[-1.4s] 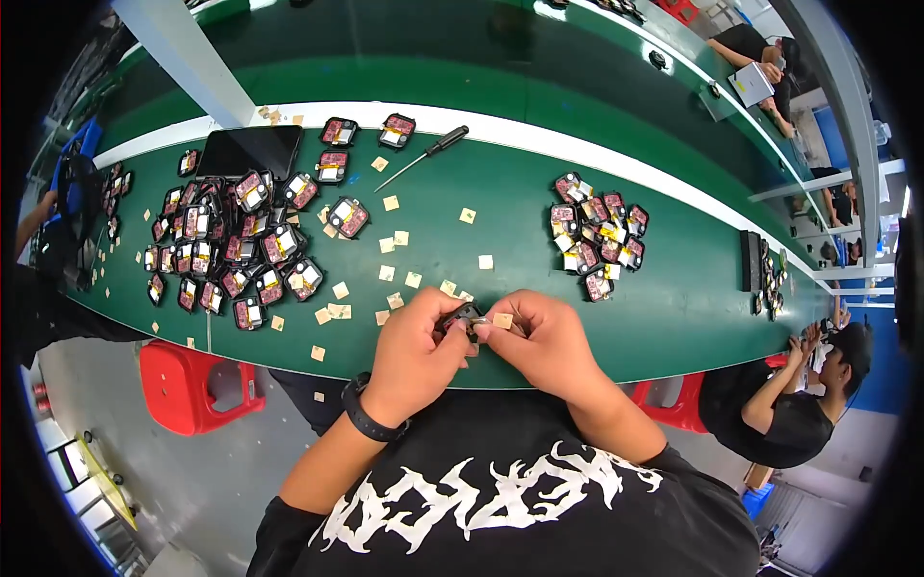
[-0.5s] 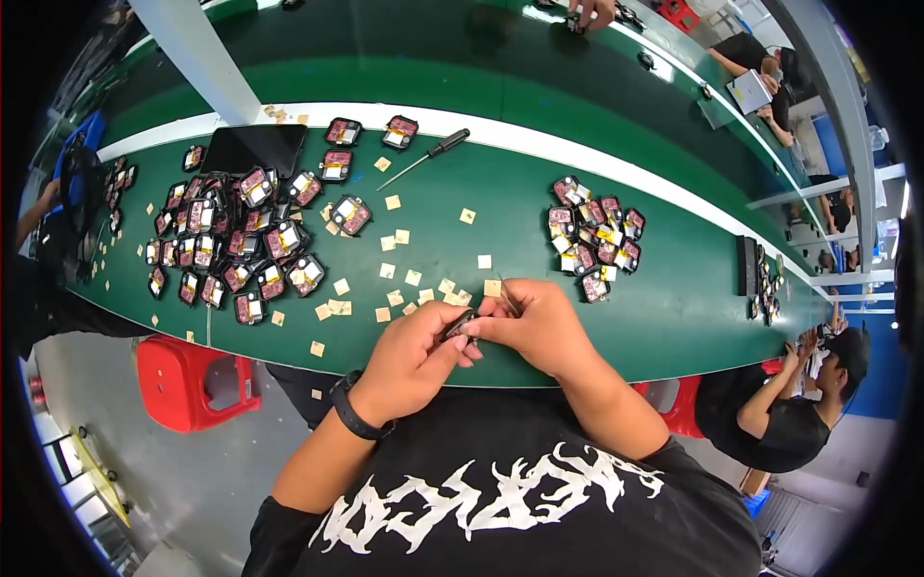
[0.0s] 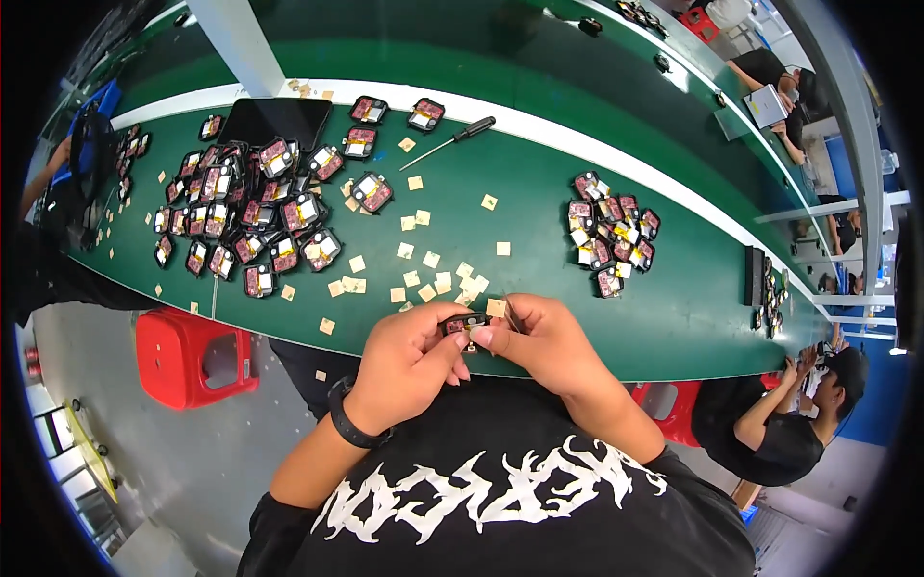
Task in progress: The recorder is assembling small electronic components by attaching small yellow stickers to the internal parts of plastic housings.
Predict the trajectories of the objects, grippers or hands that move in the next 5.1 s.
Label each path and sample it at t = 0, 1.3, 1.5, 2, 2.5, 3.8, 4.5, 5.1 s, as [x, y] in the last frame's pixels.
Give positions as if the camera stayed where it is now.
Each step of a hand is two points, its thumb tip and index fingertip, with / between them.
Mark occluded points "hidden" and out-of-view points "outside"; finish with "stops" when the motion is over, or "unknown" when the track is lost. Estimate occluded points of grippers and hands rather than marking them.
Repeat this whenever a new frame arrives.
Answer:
black plastic housing with red circuit board: [465, 326] [177, 197] [179, 194] [185, 187] stops
black plastic housing with red circuit board: [580, 215] [566, 225] [539, 230] [501, 248] [487, 280] [456, 304] [451, 303] [448, 299]
metal tweezers: [510, 316] [569, 235] [536, 249] [507, 271] [508, 299] [478, 304] [494, 289] [479, 323]
left hand: [461, 338]/[470, 318] [177, 192]/[173, 190] [175, 181]/[167, 183] [340, 296]/[335, 276] [456, 297]/[456, 258] [445, 309]/[453, 284] stops
right hand: [474, 328]/[495, 342] [564, 237]/[581, 215] [541, 260]/[543, 237] [508, 276]/[515, 251] [490, 307]/[497, 261] [480, 312]/[492, 310] [494, 292]/[500, 308] [476, 332]/[472, 307]

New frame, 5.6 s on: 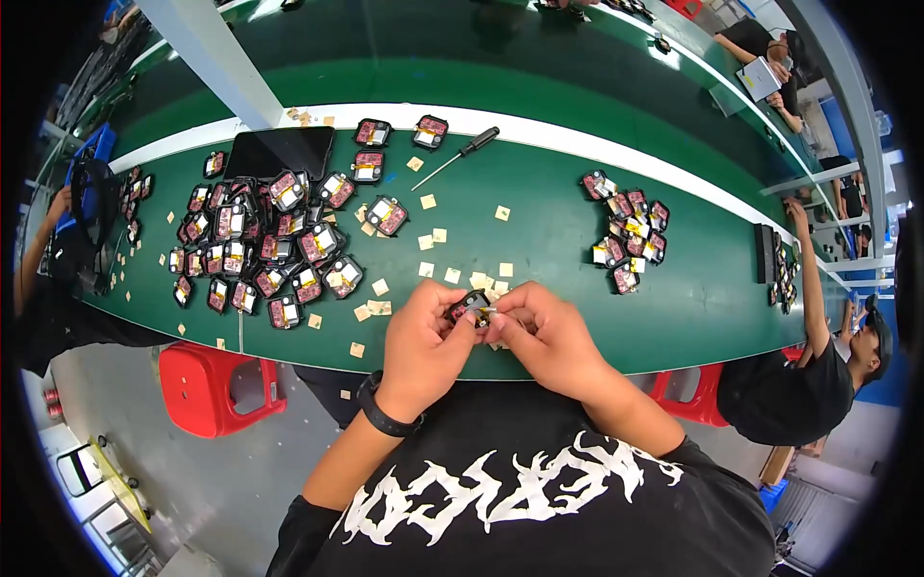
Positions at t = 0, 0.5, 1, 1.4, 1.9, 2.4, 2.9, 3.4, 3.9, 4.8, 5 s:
black plastic housing with red circuit board: [469, 310] [468, 309] [465, 312] [462, 312] [465, 325] [471, 355] [486, 368] [443, 355] [204, 257] hidden hidden
black plastic housing with red circuit board: [598, 186] [598, 186] [598, 186] [598, 186] [598, 186] [598, 186] [598, 186] [598, 186] [597, 189] [438, 295] [445, 301]
metal tweezers: [505, 314] [506, 308] [520, 297] [508, 297] [512, 321] [515, 352] [520, 390] [571, 332] [539, 319] [483, 296] [492, 278]
left hand: [471, 312]/[465, 297] [468, 315]/[466, 300] [459, 324]/[459, 303] [456, 326]/[457, 303] [464, 334]/[468, 305] [457, 375]/[469, 314] [464, 387]/[482, 317] [431, 362]/[441, 328] [204, 258]/[199, 255] [433, 308]/[442, 272] [446, 315]/[448, 275]
right hand: [495, 318]/[496, 314] [489, 308]/[478, 306] [480, 303]/[487, 303] [472, 306]/[472, 305] [485, 322]/[486, 326] [532, 371]/[534, 367] [542, 384]/[540, 371] [547, 332]/[547, 317] [592, 202]/[600, 169] [464, 319]/[463, 278] [500, 289]/[497, 280]

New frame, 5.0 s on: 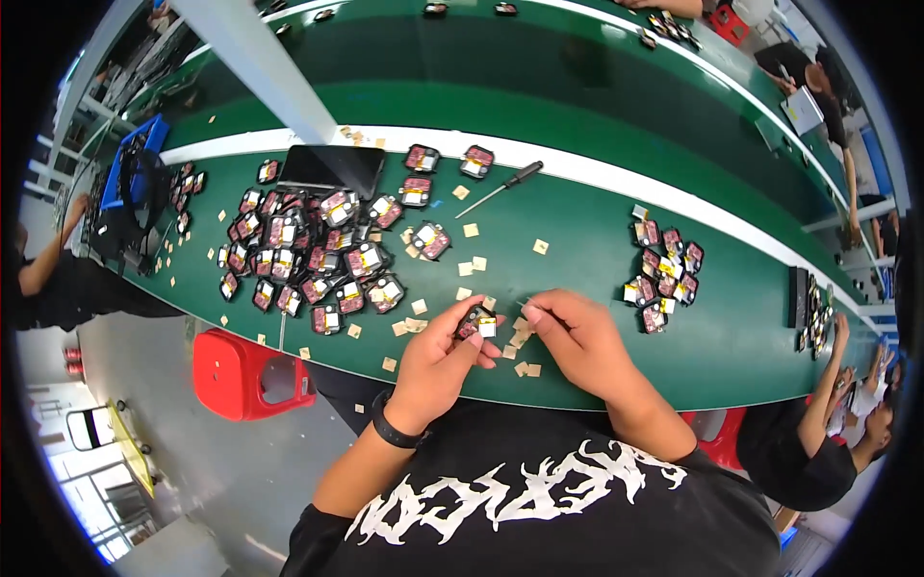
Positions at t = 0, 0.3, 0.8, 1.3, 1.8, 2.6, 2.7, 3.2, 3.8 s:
black plastic housing with red circuit board: [478, 323] [498, 326] [497, 324] [495, 330] [502, 327] [506, 333] stops
metal tweezers: [524, 307] [536, 318] [525, 321] [514, 331] [521, 340] [538, 339] [540, 337] [548, 302] [550, 315]
left hand: [477, 337]/[483, 299] [489, 338]/[498, 300] [492, 329]/[498, 296] [484, 333]/[499, 302] [495, 331]/[509, 304] [505, 334]/[519, 315] [505, 336]/[520, 313] [506, 349]/[525, 315] [511, 346]/[517, 325]
right hand: [530, 318]/[528, 309] [544, 330]/[547, 322] [539, 333]/[540, 327] [526, 340]/[527, 329] [520, 353]/[518, 329] [523, 344]/[526, 341] [522, 342]/[524, 339] [518, 328]/[533, 329] [516, 335]/[533, 340]

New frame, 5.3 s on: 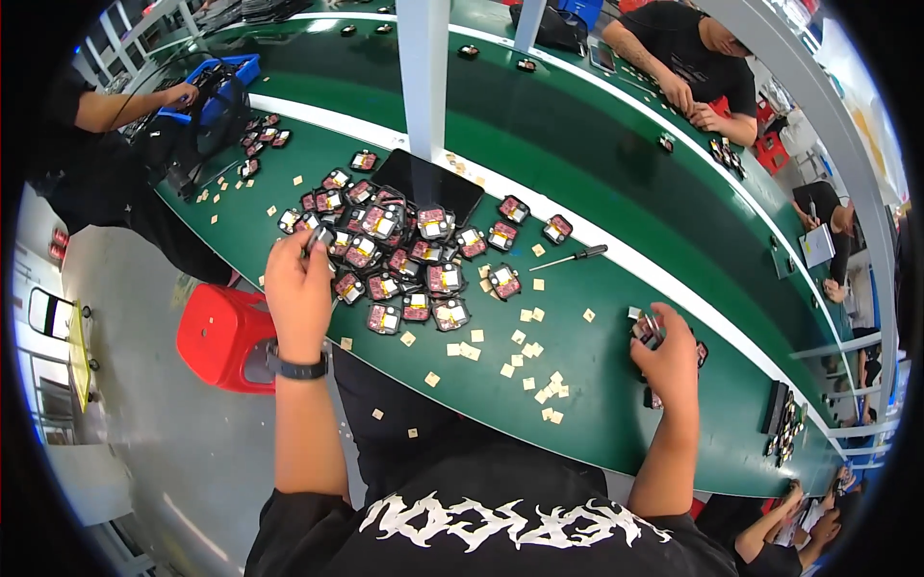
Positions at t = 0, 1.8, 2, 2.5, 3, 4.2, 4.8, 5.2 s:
black plastic housing with red circuit board: [648, 330] [536, 387] [534, 389] [532, 383] [538, 381] stops
metal tweezers: hidden [556, 388] [555, 393] [568, 409] [568, 411] [574, 406] [568, 406] [569, 400]
left hand: [324, 246]/[319, 235] [533, 397]/[540, 367] [531, 398]/[542, 372] [532, 388]/[544, 372] [531, 388]/[541, 366] [533, 397]/[539, 384] [534, 396]/[542, 381] [532, 397]/[546, 380]
right hand: [639, 343]/[658, 307] [564, 400]/[569, 394] [561, 402]/[566, 396] [543, 418]/[551, 392] [545, 420]/[551, 397] [555, 406]/[556, 390] [548, 406]/[552, 395] [549, 401]/[549, 393]

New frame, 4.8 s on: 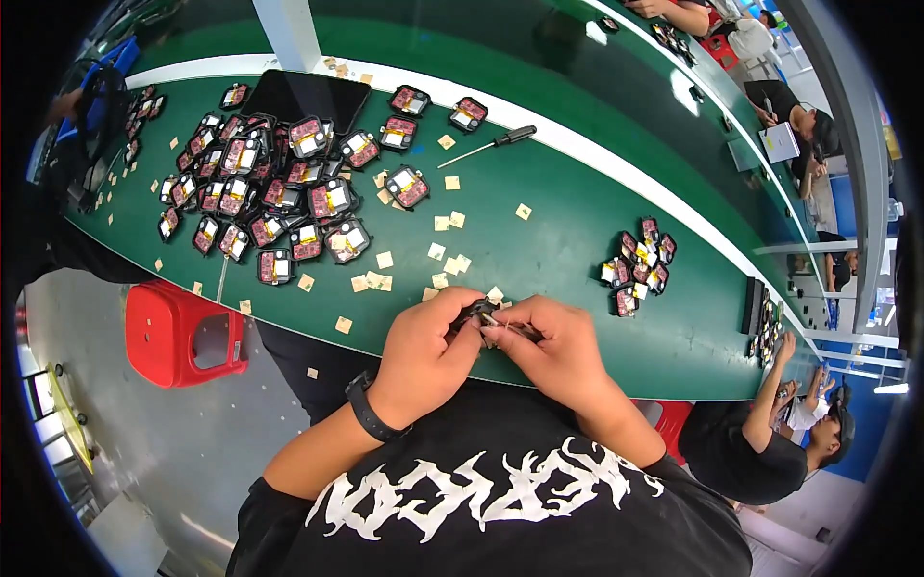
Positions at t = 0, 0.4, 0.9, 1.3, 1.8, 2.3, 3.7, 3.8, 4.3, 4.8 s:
black plastic housing with red circuit board: [616, 273] [616, 273] [616, 273] [616, 273] [616, 273] [616, 273] [569, 307] [515, 311] [487, 312] [479, 311]
metal tweezers: [515, 329] [517, 321] [511, 287] hidden hidden hidden hidden [539, 303] [547, 323] [518, 317]
left hand: [472, 323]/[479, 303] [470, 325]/[484, 300] [473, 328]/[488, 306] [475, 322]/[475, 300] [469, 324]/[469, 302] [463, 338]/[480, 298] [391, 289]/[375, 223] [481, 352]/[489, 284] [482, 329]/[492, 284] [475, 326]/[482, 284]
right hand: [492, 332]/[494, 318] [492, 325]/[490, 315] [481, 311]/[493, 311] [479, 304]/[481, 312] [478, 308]/[482, 314] [486, 319]/[489, 322] [557, 339]/[570, 287] [515, 341]/[531, 301] [526, 316]/[531, 327] [530, 325]/[534, 317]

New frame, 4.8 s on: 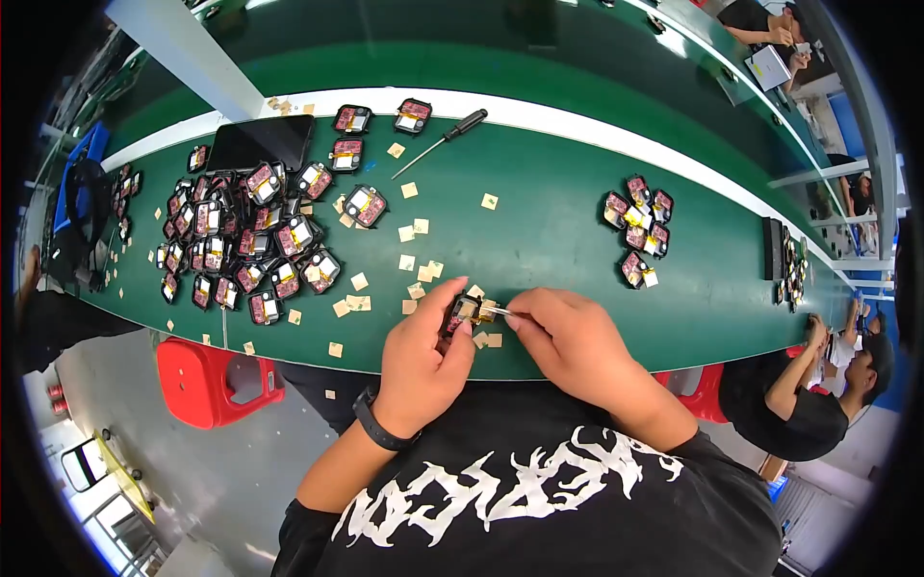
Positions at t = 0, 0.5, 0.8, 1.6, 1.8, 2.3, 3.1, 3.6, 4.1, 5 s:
metal tweezers: [504, 312] [492, 315] [521, 318] [519, 312] [518, 312] [512, 318] [512, 324] [517, 303] [488, 289] hidden
left hand: [464, 327]/[463, 284] [462, 332]/[469, 290] [460, 330]/[470, 293] [462, 329]/[468, 290] [463, 328]/[471, 291] [463, 332]/[475, 288] [461, 325]/[470, 295] [464, 340]/[478, 295] [458, 345]/[475, 291] [452, 341]/[474, 293]
right hand: [517, 318]/[521, 309] [506, 323]/[508, 314] [498, 328]/[498, 318] [494, 312]/[495, 308] [491, 320]/[495, 323] [484, 325]/[485, 319] [489, 330]/[488, 321] [482, 326]/[492, 314] [468, 323]/[489, 325] [555, 283]/[560, 270]

